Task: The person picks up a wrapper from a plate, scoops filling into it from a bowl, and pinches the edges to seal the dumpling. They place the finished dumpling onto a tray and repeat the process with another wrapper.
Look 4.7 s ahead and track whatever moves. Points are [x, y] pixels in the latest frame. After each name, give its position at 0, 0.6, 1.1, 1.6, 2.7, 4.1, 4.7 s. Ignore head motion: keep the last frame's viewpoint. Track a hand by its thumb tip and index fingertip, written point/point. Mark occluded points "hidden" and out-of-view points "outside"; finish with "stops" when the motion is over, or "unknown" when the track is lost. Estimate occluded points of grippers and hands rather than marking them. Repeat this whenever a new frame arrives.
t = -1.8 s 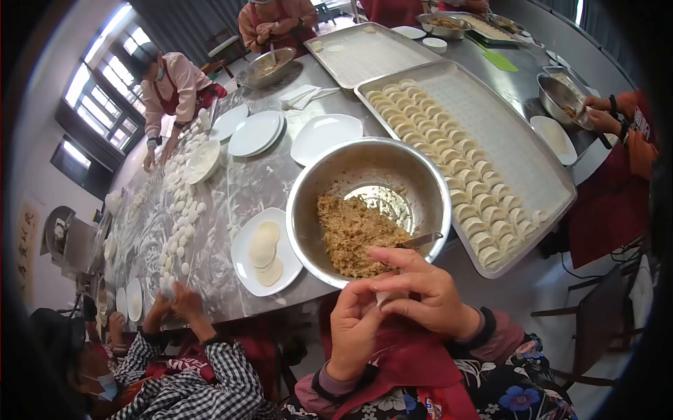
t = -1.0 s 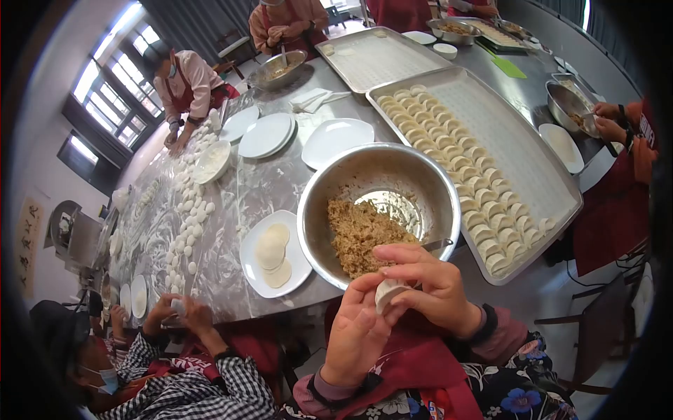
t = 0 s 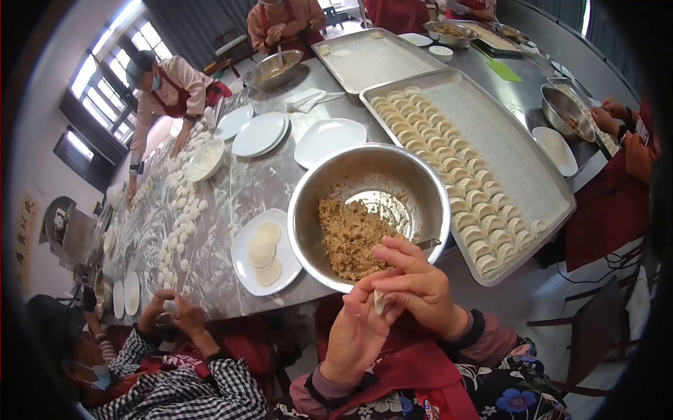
white crescent dumpling: [381, 301] [373, 313] hidden hidden [483, 274] [529, 214] [531, 214]
left hand: [337, 294]/[382, 272] [356, 290]/[391, 278] [367, 291]/[401, 282] [380, 294]/[411, 290] [450, 257]/[482, 251] [370, 275]/[385, 244] [296, 285]/[313, 254]
right hand: [387, 293]/[380, 281] [382, 308]/[373, 303] [391, 319]/[382, 313] [395, 324]/[391, 318] [483, 279]/[482, 250] [536, 212]/[532, 205] [537, 217]/[532, 209]

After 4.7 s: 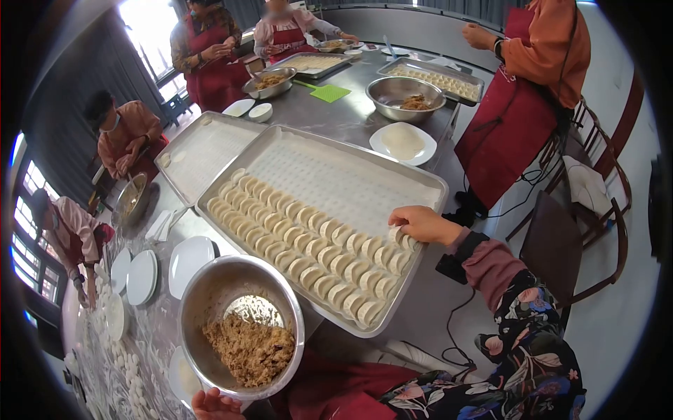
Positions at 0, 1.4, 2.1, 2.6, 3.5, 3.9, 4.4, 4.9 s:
white crescent dumpling: [396, 232] hidden [386, 245] stops
white dumpling wrapper: hidden [194, 382] [203, 389] [196, 391] [205, 410] [222, 413] [218, 390] [214, 389]
flat metal filling spatula: [280, 342] [280, 342] [281, 344] [261, 356] [268, 346] [261, 349] [226, 384] [236, 402]
left hand: [199, 417]/[198, 391] [187, 379]/[177, 373] [196, 389]/[190, 385] [181, 392]/[182, 390] [205, 419]/[196, 405] outside/[204, 406] [192, 409]/[205, 379] [188, 407]/[204, 379]
right hand: [404, 232]/[394, 227] [391, 254]/[379, 245] [298, 343]/[281, 328] [262, 355]/[260, 351] [268, 345]/[266, 341] [260, 353]/[257, 348] [259, 386]/[245, 384] [270, 416]/[248, 417]

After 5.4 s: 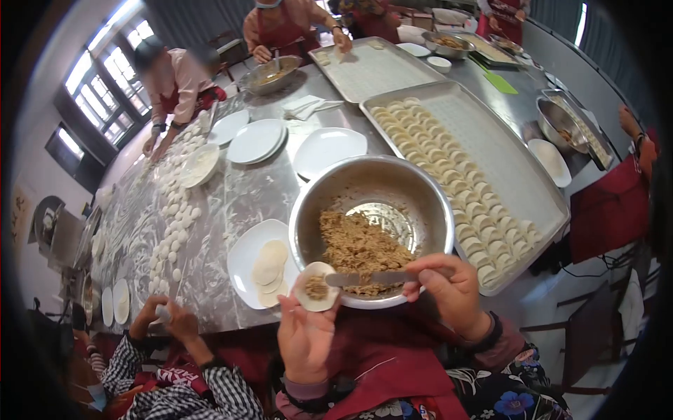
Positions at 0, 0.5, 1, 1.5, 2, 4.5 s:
white dumpling wrapper: [317, 287] [272, 296] [275, 299] [314, 293] [325, 291] hidden
flat metal filling spatula: [373, 278] [422, 262] [408, 261] [391, 263] [374, 306] hidden
left hand: [277, 296]/[307, 271] [241, 308]/[262, 283] [247, 312]/[265, 288] [281, 303]/[301, 278] [285, 300]/[316, 273] unknown
right hand: [421, 276]/[407, 270] [446, 253]/[440, 250] [428, 257]/[422, 253] [436, 272]/[427, 264] [396, 338]/[379, 335] unknown

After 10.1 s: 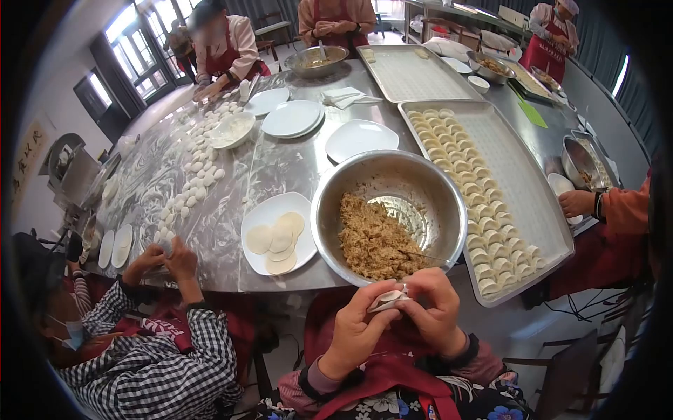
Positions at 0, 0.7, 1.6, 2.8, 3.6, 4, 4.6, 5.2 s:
white dumpling wrapper: [389, 300] [390, 299] [378, 296] [384, 297] [383, 295] [375, 295] [357, 284] [366, 281]
flat metal filling spatula: [426, 257] [426, 257] [426, 257] [426, 257] [426, 257] [426, 257] [394, 260] [438, 278]
left hand: [393, 312]/[392, 284] [392, 309]/[392, 281] [384, 305]/[383, 274] [385, 303]/[383, 277] [383, 300]/[380, 272] [372, 297]/[369, 269] [351, 287]/[349, 261] [363, 284]/[362, 261]
right hand: [401, 299]/[406, 291] [397, 299]/[402, 291] [387, 297]/[392, 285] [390, 296]/[392, 286] [383, 293]/[388, 280] [418, 290]/[425, 279] [402, 261]/[402, 257] [475, 274]/[473, 269]

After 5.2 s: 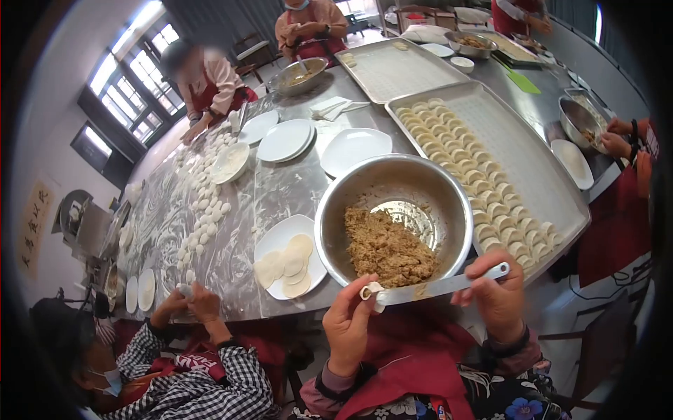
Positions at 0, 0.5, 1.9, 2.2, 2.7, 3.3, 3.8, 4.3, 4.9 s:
white dumpling wrapper: [372, 295] [381, 294] [401, 306] [402, 310] [402, 311] [406, 309] [406, 310] [412, 309] [406, 301]
flat metal filling spatula: [436, 288] [439, 291] [443, 267] stops
left hand: [371, 299]/[366, 277] [376, 300]/[376, 279] [392, 309]/[392, 283] [394, 312]/[394, 288] [397, 312]/[398, 287] [402, 316]/[397, 285] [400, 317]/[391, 284] [407, 320]/[402, 290] [412, 309]/[402, 286]
right hand: [478, 276]/[476, 270] [470, 283]/[470, 277] [457, 274]/[467, 254] [404, 311]/[410, 293] [403, 306]/[407, 300] [409, 302]/[409, 296] [403, 309]/[401, 284] [404, 318]/[395, 307] [409, 307]/[405, 298]

